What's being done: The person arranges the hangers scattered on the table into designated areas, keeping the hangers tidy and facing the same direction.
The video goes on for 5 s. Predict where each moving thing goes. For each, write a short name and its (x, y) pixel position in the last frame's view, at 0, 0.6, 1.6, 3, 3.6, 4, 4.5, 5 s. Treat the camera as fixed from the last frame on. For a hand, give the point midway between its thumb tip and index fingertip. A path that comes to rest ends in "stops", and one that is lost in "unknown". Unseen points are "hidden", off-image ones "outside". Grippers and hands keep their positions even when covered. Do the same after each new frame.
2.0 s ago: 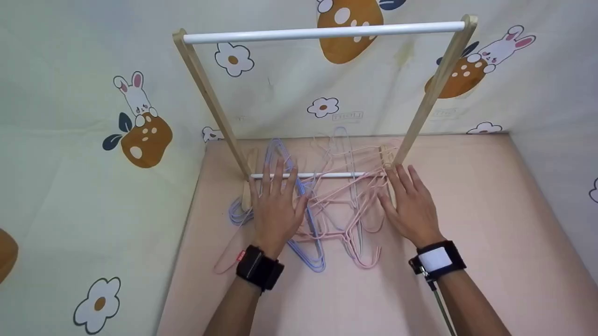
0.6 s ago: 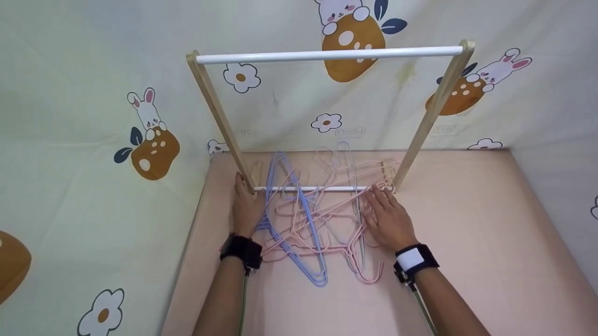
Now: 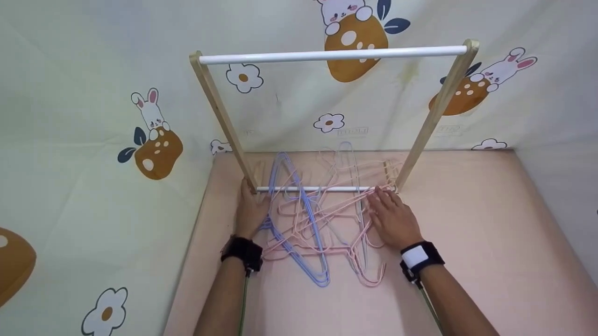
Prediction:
pink plastic hanger: (338, 230) (338, 230) (341, 230) (404, 242) (425, 241) (436, 249) (427, 255) (423, 207)
right hand: (366, 206) (379, 215) (348, 263) (422, 243) (440, 227) (451, 230) (438, 230) (424, 189)

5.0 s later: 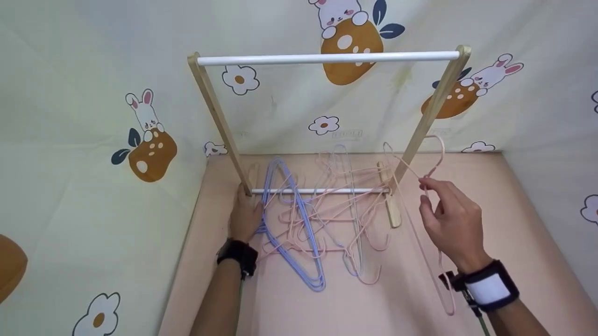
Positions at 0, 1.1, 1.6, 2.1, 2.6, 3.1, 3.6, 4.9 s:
pink plastic hanger: (419, 207) (411, 133) (414, 135) (425, 134) (439, 134) (443, 132) (441, 134) (435, 127)
right hand: (419, 190) (413, 111) (415, 121) (434, 143) (451, 156) (457, 148) (461, 159) (449, 159)

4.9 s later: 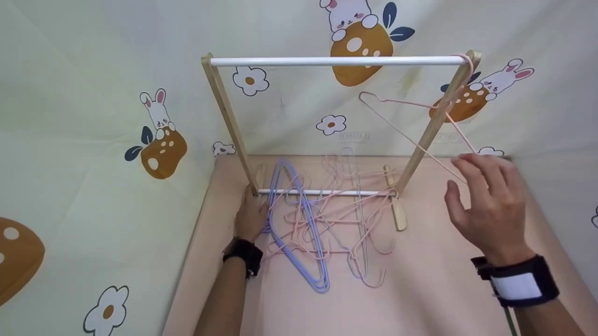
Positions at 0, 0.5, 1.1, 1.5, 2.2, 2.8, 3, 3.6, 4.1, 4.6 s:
pink plastic hanger: (339, 234) (339, 234) (338, 234) (338, 234) (343, 238) (354, 244) (360, 248) (367, 259) stops
right hand: (452, 173) (374, 206) (350, 246) (347, 255) (361, 260) (382, 260) (390, 261) (389, 250) (390, 251) (389, 266)

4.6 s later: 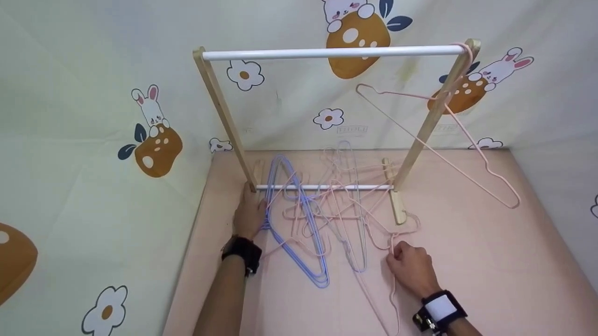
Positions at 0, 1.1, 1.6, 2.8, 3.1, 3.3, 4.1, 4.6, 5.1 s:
pink plastic hanger: (370, 256) (380, 236) (390, 200) (414, 122) (412, 127) (412, 131) (414, 134) (425, 131) (426, 131)
right hand: (389, 260) (387, 226) (396, 198) (433, 115) (431, 117) (429, 120) (431, 123) (434, 119) (438, 118)

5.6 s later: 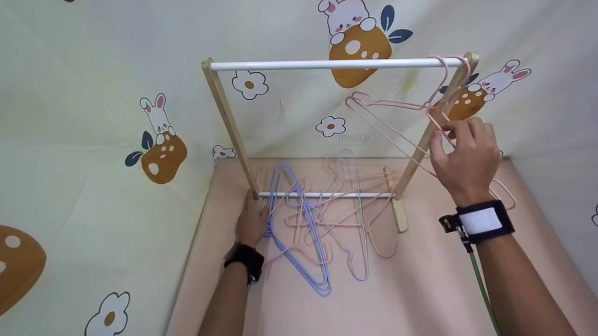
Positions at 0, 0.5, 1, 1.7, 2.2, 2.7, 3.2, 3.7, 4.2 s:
pink plastic hanger: (284, 229) (284, 229) (284, 229) (284, 229) (283, 230) (288, 229) (300, 238) (316, 238) (314, 238)
right hand: (439, 129) (438, 137) (395, 183) (316, 248) (306, 256) (317, 250) (338, 241) (353, 234) (340, 236)

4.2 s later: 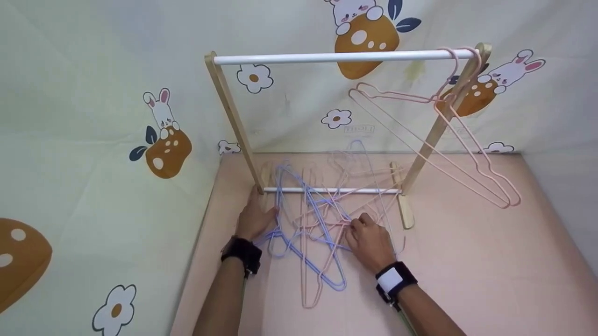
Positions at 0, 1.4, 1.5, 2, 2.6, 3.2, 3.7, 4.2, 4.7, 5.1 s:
pink plastic hanger: (320, 234) (332, 235) (333, 234) (339, 231) (344, 224) (351, 214) (359, 208) (372, 184) (386, 162) (397, 145)
right hand: (346, 232) (347, 231) (348, 228) (349, 223) (354, 215) (364, 213) (370, 204) (387, 181) (403, 161) (419, 143)

